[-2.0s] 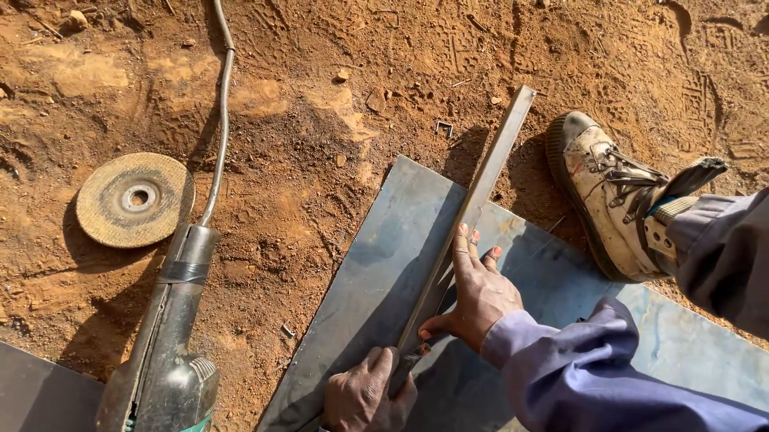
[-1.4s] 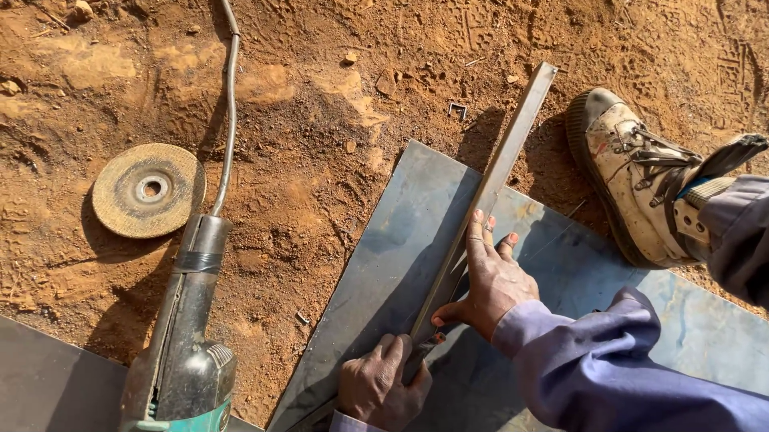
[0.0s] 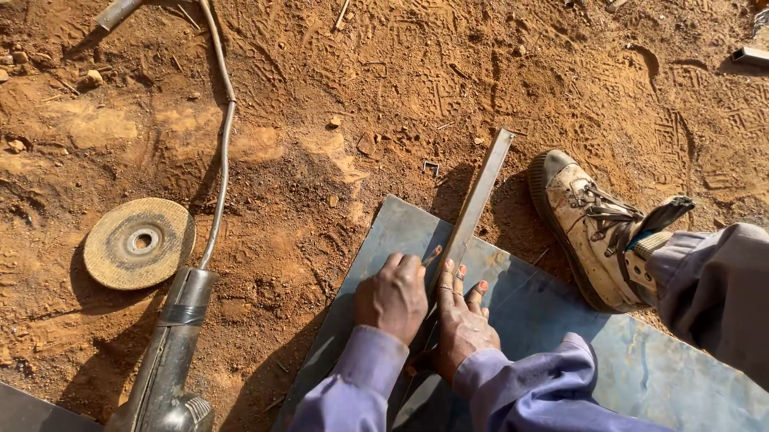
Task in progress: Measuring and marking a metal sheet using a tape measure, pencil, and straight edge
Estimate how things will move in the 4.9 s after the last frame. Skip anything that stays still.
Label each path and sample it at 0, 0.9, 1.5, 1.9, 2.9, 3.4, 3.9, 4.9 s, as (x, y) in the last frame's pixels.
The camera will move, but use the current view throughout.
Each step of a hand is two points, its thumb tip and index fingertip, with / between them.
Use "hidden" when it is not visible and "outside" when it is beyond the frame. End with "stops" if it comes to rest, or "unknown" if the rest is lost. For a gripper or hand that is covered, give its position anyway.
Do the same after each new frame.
square metal tube: (452, 258) (439, 288) (448, 265) (438, 297) (310, 378) hidden hidden outside
yellow tape measure: hidden (638, 424) (638, 424) outside outside outside hidden (662, 234)
hacksaw blade with orange ends: (427, 262) hidden hidden hidden outside hidden hidden (552, 240)
left hand: (417, 268)/(416, 276) outside (430, 273)/(427, 274) outside outside unknown
right hand: (406, 374)/(450, 265) (406, 381)/(449, 271) (409, 376)/(447, 273) (410, 381)/(451, 270) outside outside unknown

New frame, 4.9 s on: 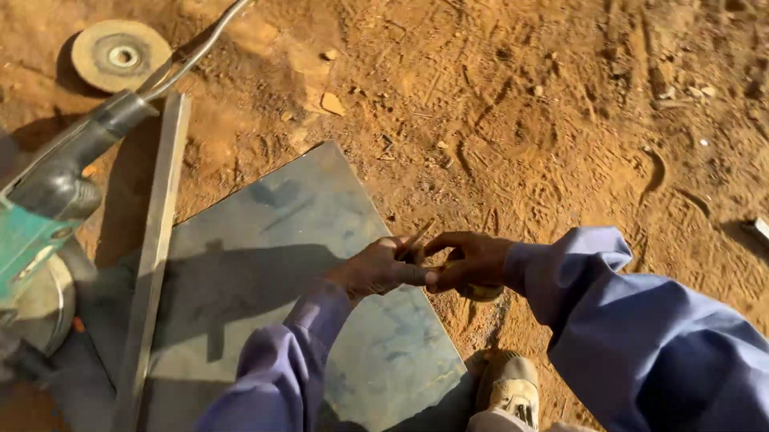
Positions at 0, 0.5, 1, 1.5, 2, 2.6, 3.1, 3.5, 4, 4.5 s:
yellow tape measure: (478, 286) (460, 246) (465, 250) (423, 199) (410, 199) stops
hacksaw blade with orange ends: (411, 244) (315, 295) (312, 304) (289, 238) (288, 238) (276, 241) (313, 287) (340, 319) (291, 249) (297, 275)
left hand: (440, 281)/(429, 271) (359, 289)/(342, 286) (359, 290)/(343, 288) (320, 226)/(316, 228) (307, 233)/(299, 229) (297, 238)/(290, 235) (280, 241)/(286, 243) (289, 261)/(291, 259) (299, 253)/(296, 250) (314, 294)/(304, 282)
right hand: (436, 283)/(431, 254) (427, 260)/(437, 263) (426, 253)/(432, 261) (388, 191)/(396, 197) (385, 193)/(389, 198) (382, 191)/(386, 196) (373, 195)/(384, 200) (372, 199)/(381, 199) (374, 196)/(384, 200) (376, 194)/(382, 196)

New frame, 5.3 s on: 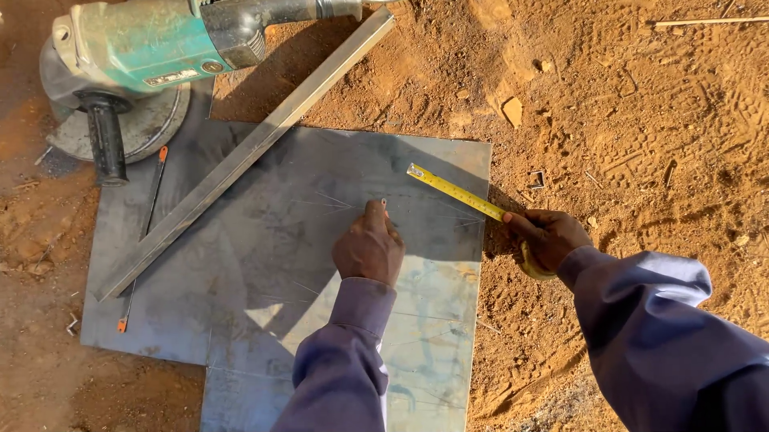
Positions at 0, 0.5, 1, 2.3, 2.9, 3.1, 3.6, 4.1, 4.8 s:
yellow tape measure: (535, 262) (530, 262) outside outside outside outside outside outside outside
hacksaw blade with orange ends: (383, 210) (388, 359) (342, 403) (362, 397) (362, 393) (361, 395) (362, 399) (362, 395) (358, 400)
left hand: (385, 215)/(383, 219) (380, 354)/(376, 339) (342, 417)/(348, 421) (363, 409)/(360, 407) (362, 412)/(358, 391) (363, 403)/(359, 408) (359, 410)/(357, 417) (363, 408)/(360, 399) (360, 406)/(354, 387)
right hand: (504, 216)/(508, 225) (503, 220)/(507, 236) (482, 422)/(488, 417) (474, 416)/(493, 427) (475, 417)/(481, 410) (475, 417)/(482, 414) (474, 415)/(484, 419) (474, 415)/(482, 409) outside

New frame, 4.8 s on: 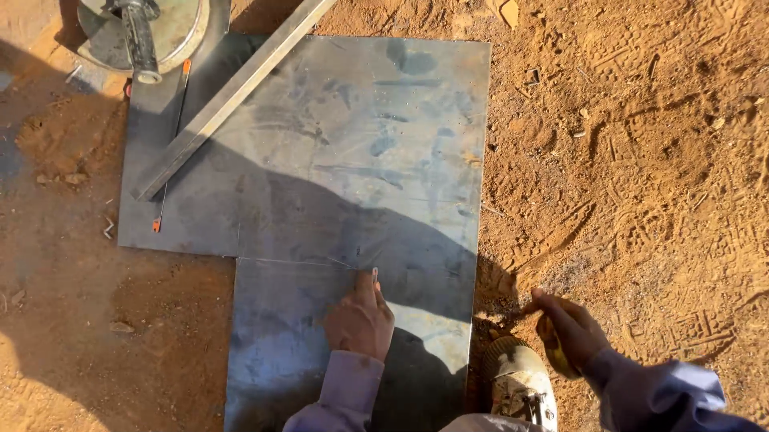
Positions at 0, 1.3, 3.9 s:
square metal tube: (240, 86) (252, 52) (389, 167)
yellow tape measure: (553, 342) hidden (423, 162)
hacksaw blade with orange ends: (375, 282) (201, 140) hidden
left hand: (377, 286)/(371, 272) (200, 151)/(205, 144) (387, 318)/(377, 316)
right hand: (535, 293)/(520, 313) (499, 306)/(505, 321) (388, 174)/(396, 80)

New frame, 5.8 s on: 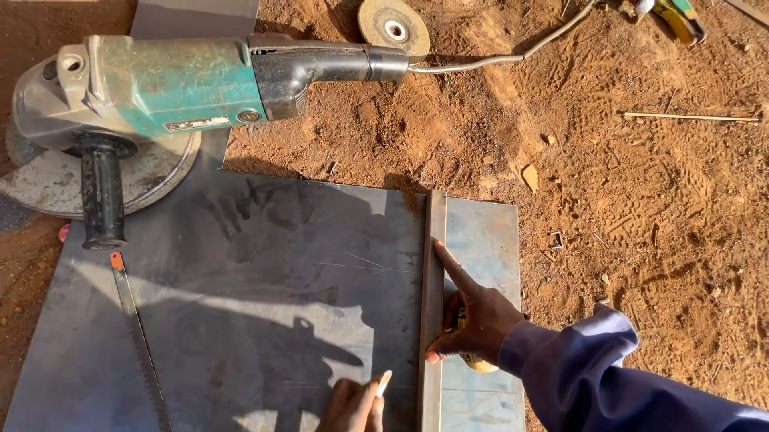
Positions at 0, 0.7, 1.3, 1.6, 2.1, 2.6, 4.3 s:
square metal tube: (433, 324) (433, 318) (432, 347) (424, 345) (433, 342) (432, 352) (429, 352)

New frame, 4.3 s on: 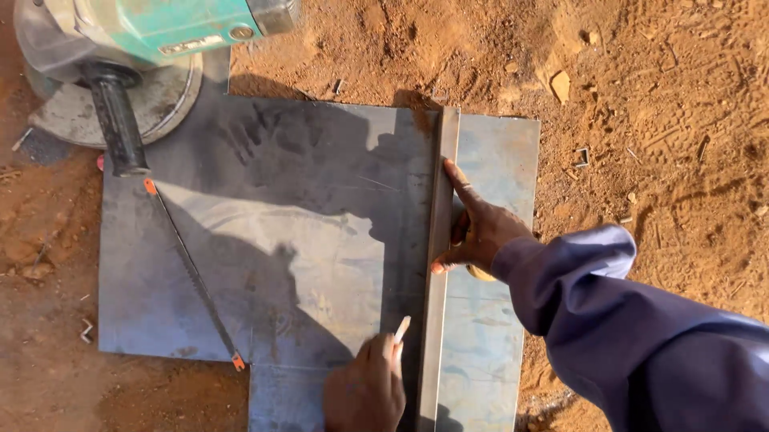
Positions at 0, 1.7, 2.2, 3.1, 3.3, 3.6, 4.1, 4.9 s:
square metal tube: (437, 266) (191, 317) stops
yellow tape measure: (478, 266) hidden hidden (529, 281) (516, 256) (502, 248) (499, 241) (490, 236)
hacksaw blade with orange ends: (399, 336) hidden (545, 371) (395, 278) (392, 265) (392, 260) stops
left hand: (399, 360)/(393, 362) (469, 184)/(420, 152) (570, 367)/(552, 340) (426, 222)/(418, 224) (414, 198)/(406, 197) (413, 193)/(405, 193) (405, 194)/(398, 190) (368, 192)/(375, 184)
right hand: (436, 269)/(449, 163) (476, 325)/(482, 330) (457, 415)/(457, 369) (481, 258)/(476, 255) (479, 219)/(486, 232) (466, 209)/(472, 228) (457, 203)/(472, 223) (452, 197)/(469, 218)

